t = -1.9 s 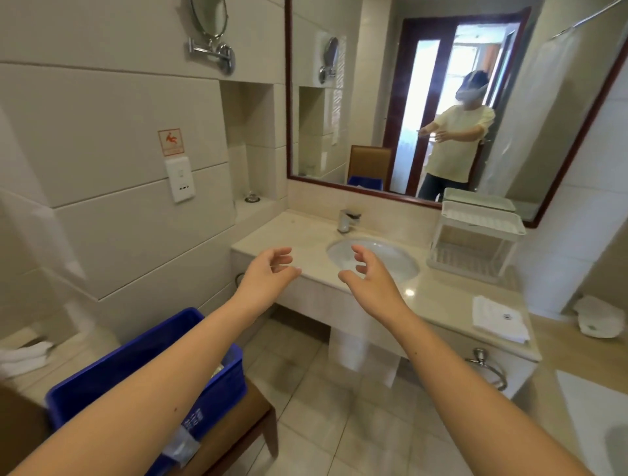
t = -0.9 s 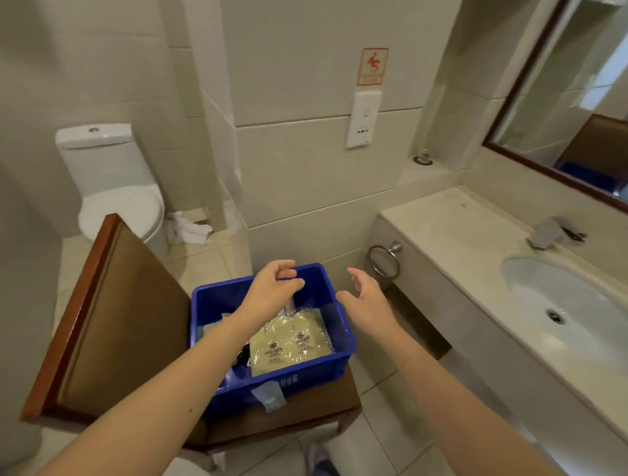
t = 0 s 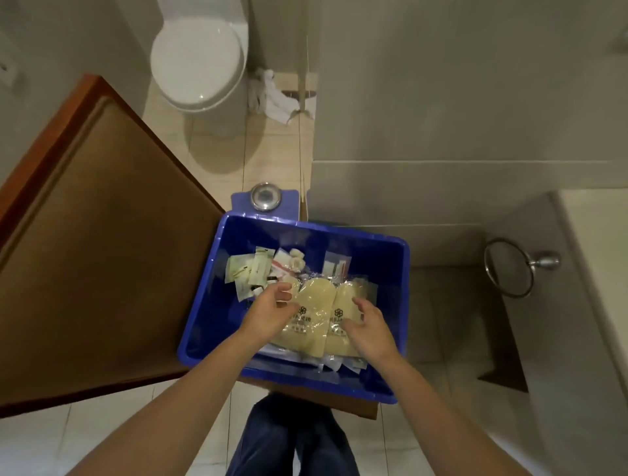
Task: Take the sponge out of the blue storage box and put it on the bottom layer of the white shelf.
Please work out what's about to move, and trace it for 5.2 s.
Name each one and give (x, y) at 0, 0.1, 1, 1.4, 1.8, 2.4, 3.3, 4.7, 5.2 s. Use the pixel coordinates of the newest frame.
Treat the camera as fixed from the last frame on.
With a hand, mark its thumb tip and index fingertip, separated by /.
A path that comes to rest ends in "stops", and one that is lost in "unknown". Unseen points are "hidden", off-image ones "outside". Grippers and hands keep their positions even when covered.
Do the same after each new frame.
yellow bath sponges in clear wrappers: (320, 316) (320, 316) (318, 314) (315, 317) (321, 302) (446, 327) hidden hidden outside
left hand: (299, 305)/(291, 286) (299, 305)/(291, 288) (298, 312)/(272, 288) (295, 302)/(288, 301) (301, 277)/(289, 251) (423, 281)/(442, 221) unknown
right hand: (343, 316)/(353, 294) (339, 314)/(349, 295) (340, 318)/(354, 299) (340, 316)/(342, 312) (355, 304)/(380, 273) (490, 356)/(557, 318) unknown

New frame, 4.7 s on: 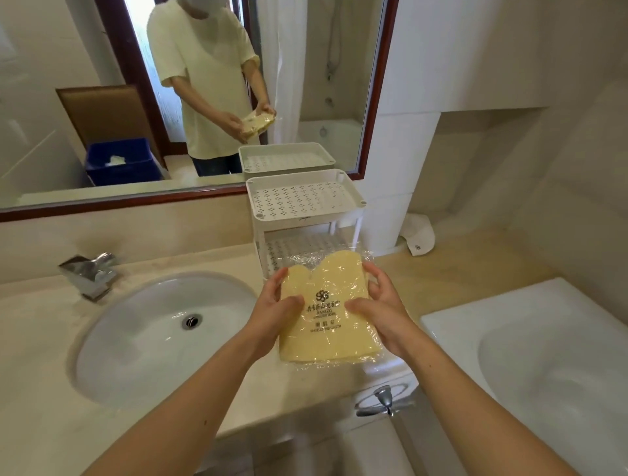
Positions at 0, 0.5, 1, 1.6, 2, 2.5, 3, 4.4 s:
yellow bath sponges in clear wrappers: (327, 308) (342, 283) (336, 271) (311, 254) (302, 246) (294, 247) (292, 250) (319, 243)
left hand: (304, 299)/(288, 269) (309, 290)/(298, 254) (305, 281)/(299, 260) (283, 258)/(283, 239) (276, 244)/(277, 223) (276, 250)/(273, 235) (280, 252)/(268, 239) (285, 299)/(273, 281)
right hand: (347, 309)/(358, 264) (358, 283)/(370, 241) (357, 277)/(342, 257) (324, 257)/(319, 241) (310, 244)/(308, 230) (303, 253)/(298, 238) (300, 260)/(294, 246) (322, 285)/(314, 263)

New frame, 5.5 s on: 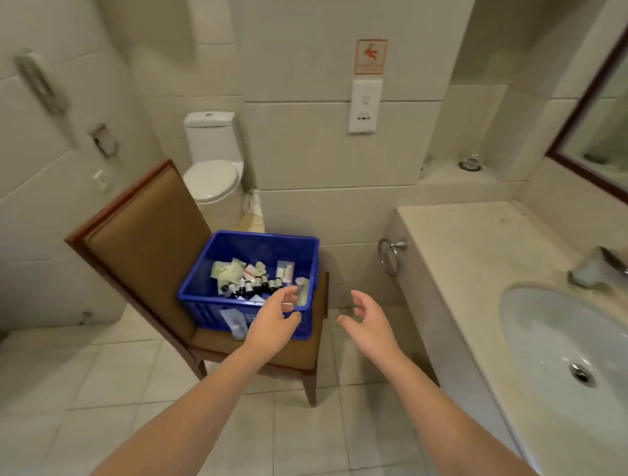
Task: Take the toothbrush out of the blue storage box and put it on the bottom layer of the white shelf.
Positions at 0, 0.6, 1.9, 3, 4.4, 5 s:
toothbrush in white wrapper: hidden (263, 300) (263, 300) (262, 300) (271, 296) (273, 280)
toothbrush in white wrapper: hidden (251, 301) (251, 301) (249, 297) (255, 317) (257, 291)
left hand: (296, 311)/(296, 286) (218, 284)/(216, 267) (231, 267)/(233, 258) (249, 300)/(255, 294) (253, 312)/(260, 312) (247, 288)/(252, 289)
right hand: (339, 316)/(351, 288) (255, 273)/(263, 255) (256, 267)/(264, 259) (264, 306)/(270, 299) (268, 292)/(271, 290) (275, 276)/(272, 275)

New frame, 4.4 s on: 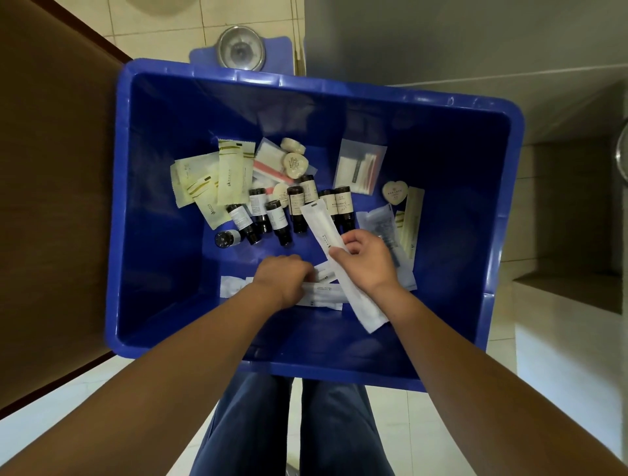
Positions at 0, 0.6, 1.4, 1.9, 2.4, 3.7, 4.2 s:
toothbrush in white wrapper: (342, 265) (364, 276) (522, 421) hidden hidden outside outside
toothbrush in white wrapper: (309, 298) (319, 293) (289, 295) hidden hidden outside outside
left hand: (301, 283)/(313, 272) (288, 273)/(300, 269) (307, 306)/(326, 265) unknown
right hand: (331, 247)/(338, 241) (368, 259)/(351, 240) (510, 402)/(510, 311) unknown

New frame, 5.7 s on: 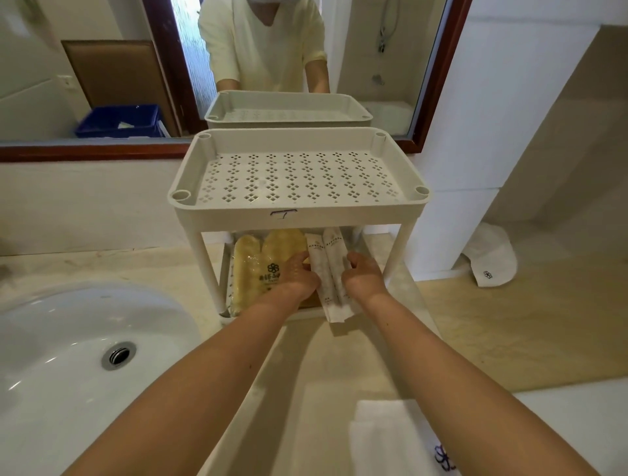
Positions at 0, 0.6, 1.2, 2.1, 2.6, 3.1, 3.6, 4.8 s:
left hand: (317, 279)/(310, 252) (306, 320)/(293, 293) outside/(59, 446) unknown
right hand: (350, 278)/(350, 252) (367, 315)/(361, 281) (148, 460)/(144, 401) unknown

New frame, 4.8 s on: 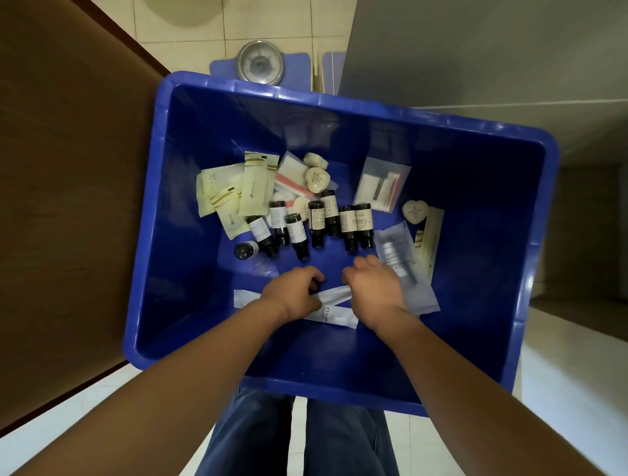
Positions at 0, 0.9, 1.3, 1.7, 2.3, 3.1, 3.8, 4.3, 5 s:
toothbrush in white wrapper: (333, 295) (315, 270) (296, 274) (302, 274) (315, 282) (486, 335) hidden hidden hidden
toothbrush in white wrapper: (299, 309) (299, 309) (299, 309) (288, 309) (306, 315) (496, 399) hidden hidden hidden
left hand: (321, 300)/(322, 277) (312, 268)/(309, 270) (288, 275)/(283, 272) (291, 274)/(287, 273) (305, 277)/(299, 278) (483, 310)/(456, 307) unknown
right hand: (363, 287)/(345, 272) (351, 274)/(346, 270) (326, 309)/(318, 286) (341, 313)/(336, 305) (339, 313)/(331, 315) outside unknown

